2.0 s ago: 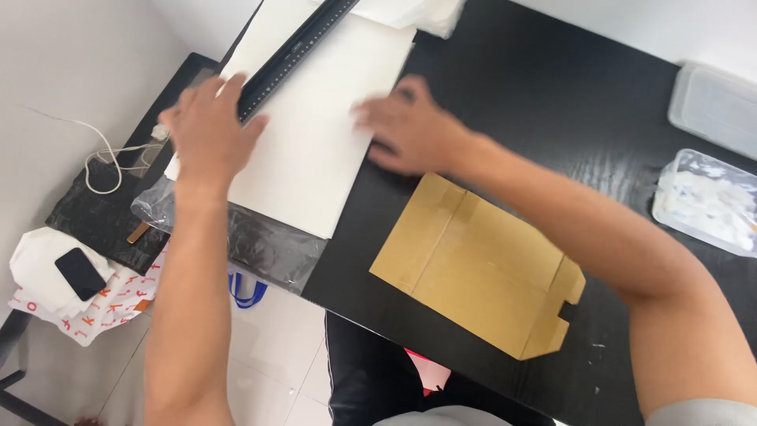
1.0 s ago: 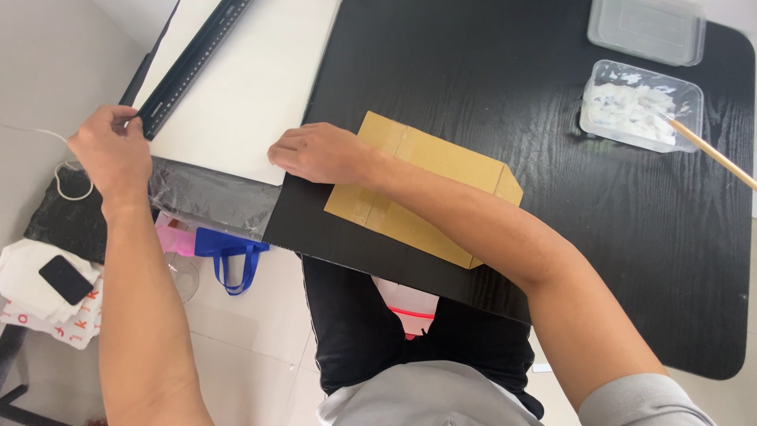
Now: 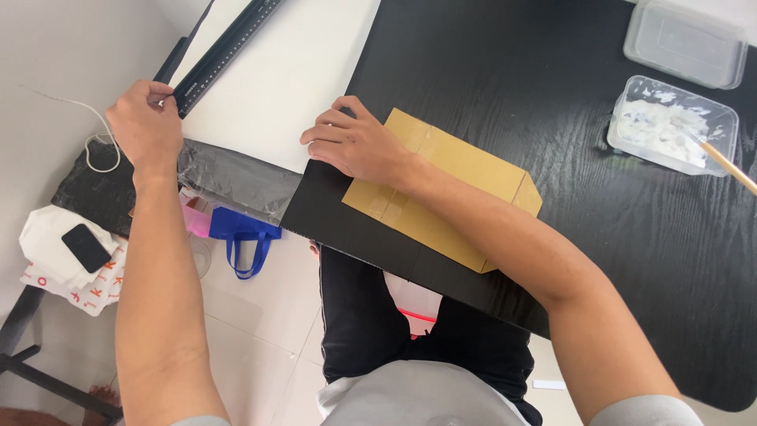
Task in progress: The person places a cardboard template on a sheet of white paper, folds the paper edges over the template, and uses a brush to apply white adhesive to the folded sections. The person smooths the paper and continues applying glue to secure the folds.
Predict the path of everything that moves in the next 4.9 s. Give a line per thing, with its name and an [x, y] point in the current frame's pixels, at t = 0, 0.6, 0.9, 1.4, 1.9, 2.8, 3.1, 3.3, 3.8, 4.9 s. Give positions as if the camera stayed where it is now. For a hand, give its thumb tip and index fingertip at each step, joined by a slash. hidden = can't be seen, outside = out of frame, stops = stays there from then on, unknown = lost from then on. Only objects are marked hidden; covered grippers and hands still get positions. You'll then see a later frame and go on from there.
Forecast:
white paper sheet: [278, 62] [357, 120] [416, 103] [423, 126] [426, 130] [447, 153] [448, 162] [448, 163] [441, 165] [430, 199]
brown cardboard template: [444, 189] [480, 203] [538, 205] [567, 185] [566, 185] [545, 306] [538, 318] [534, 321] [526, 332] [482, 145]
left hand: [164, 101]/[171, 94] [330, 145]/[328, 127] [427, 133]/[413, 107] [432, 122]/[422, 108] [428, 128]/[420, 110] [451, 162]/[449, 139] [449, 172]/[443, 146] [442, 181]/[435, 154] [433, 185]/[428, 159] [403, 187]/[401, 176]
right hand: [308, 146]/[318, 153] [422, 208]/[432, 202] [483, 202]/[493, 193] [521, 163]/[533, 150] [536, 162]/[584, 122] [512, 296]/[514, 236] [501, 309]/[497, 254] [506, 303]/[498, 264] [505, 309]/[498, 282] [533, 131]/[541, 130]

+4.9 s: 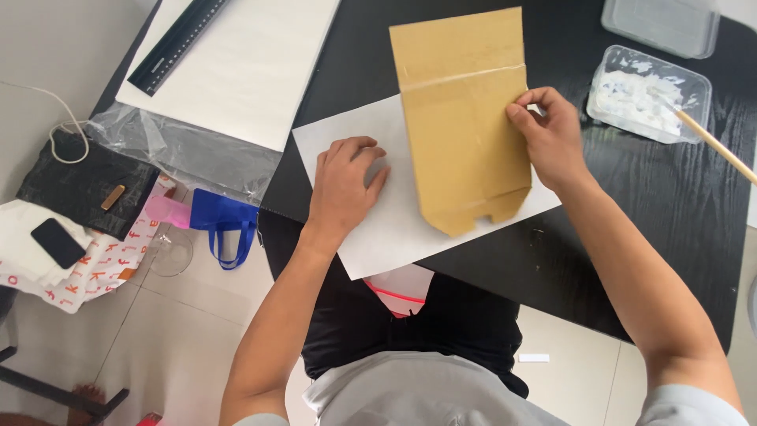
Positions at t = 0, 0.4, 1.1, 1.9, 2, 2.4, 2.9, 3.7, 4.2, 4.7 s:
white paper sheet: [412, 178] [423, 163] [427, 155] [438, 149] stops
brown cardboard template: [464, 123] [436, 121] [442, 121] [445, 122] [444, 122] [440, 123] [441, 121] [432, 109] stops
left hand: [385, 168]/[383, 157] [379, 163]/[378, 148] [387, 152]/[389, 132] [389, 149]/[384, 121] [389, 149]/[383, 122] stops
right hand: [514, 108]/[522, 107] [485, 108]/[494, 79] [527, 96]/[522, 89] [486, 119]/[491, 90] [486, 121]/[499, 86] [481, 121]/[484, 99] [485, 120]/[483, 99] [490, 118]/[486, 103] [490, 114]/[482, 105] [488, 116]/[480, 105]

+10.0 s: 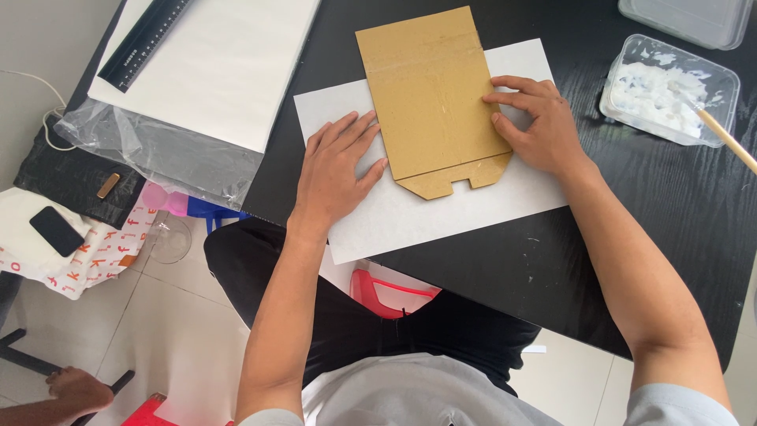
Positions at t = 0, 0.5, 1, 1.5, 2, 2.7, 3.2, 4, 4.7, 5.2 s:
left hand: [382, 157]/[378, 124] [382, 158]/[378, 124] [381, 159]/[378, 124] [348, 158]/[322, 122] [361, 164]/[336, 131] [341, 173]/[339, 156] [372, 180]/[383, 127] [389, 164]/[393, 123] [408, 176]/[406, 141] [407, 179]/[404, 145]
right hand: [496, 113]/[485, 100] [497, 113]/[485, 101] [497, 113]/[484, 101] [500, 115]/[497, 82] [500, 116]/[500, 79] [502, 116]/[502, 79] [503, 115]/[503, 76] [502, 115]/[502, 76] [499, 114]/[493, 92] [501, 113]/[492, 94]

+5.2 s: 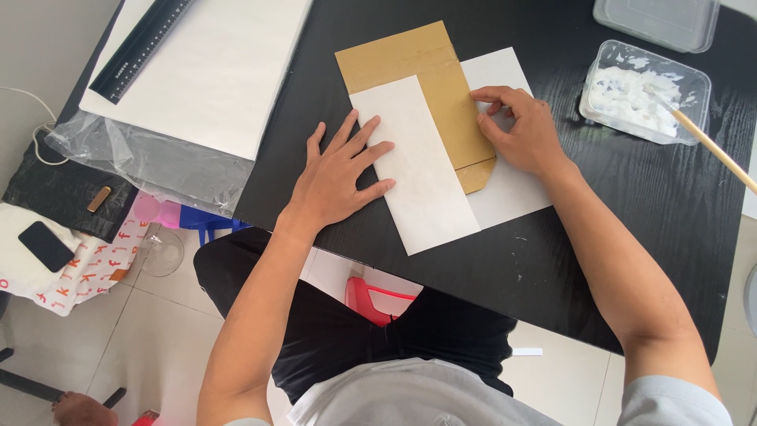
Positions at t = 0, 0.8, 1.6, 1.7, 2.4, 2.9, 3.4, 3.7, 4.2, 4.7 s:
left hand: [396, 182]/[392, 148] [396, 184]/[393, 149] [399, 184]/[405, 149] [400, 182]/[408, 150] [403, 181]/[410, 148] [404, 182]/[411, 149] [409, 195]/[413, 148] stops
right hand: [485, 116]/[476, 98] [480, 118]/[468, 102] [478, 121]/[468, 106] [476, 121]/[468, 107] [506, 108]/[519, 68] [513, 118]/[515, 113] [450, 160]/[461, 166] [422, 177]/[445, 166] [423, 195]/[407, 166] [404, 215]/[404, 151]

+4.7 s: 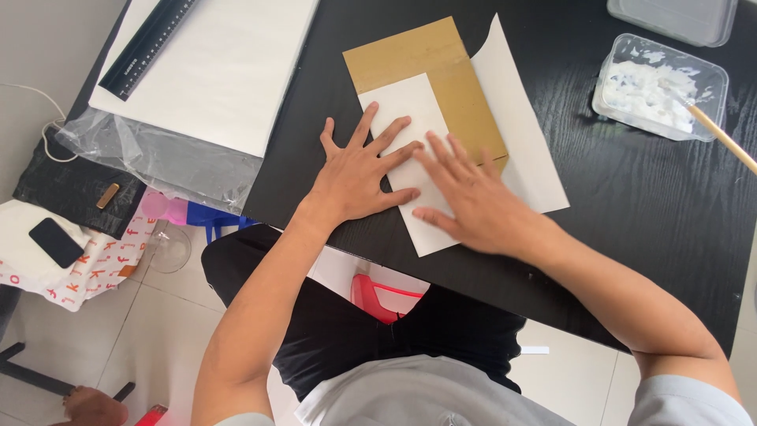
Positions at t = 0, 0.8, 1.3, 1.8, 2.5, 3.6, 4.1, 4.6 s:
left hand: [421, 192]/[420, 148] [418, 193]/[422, 147] [416, 191]/[418, 148] [375, 159]/[370, 119] [386, 260]/[403, 211] [372, 169]/[374, 116] [399, 233]/[419, 163] [398, 325]/[430, 262]
right hand: [414, 212]/[414, 148] [435, 154]/[435, 120] [437, 149]/[430, 123] [443, 148]/[433, 123] [441, 149]/[433, 124] [449, 151]/[433, 122] stops

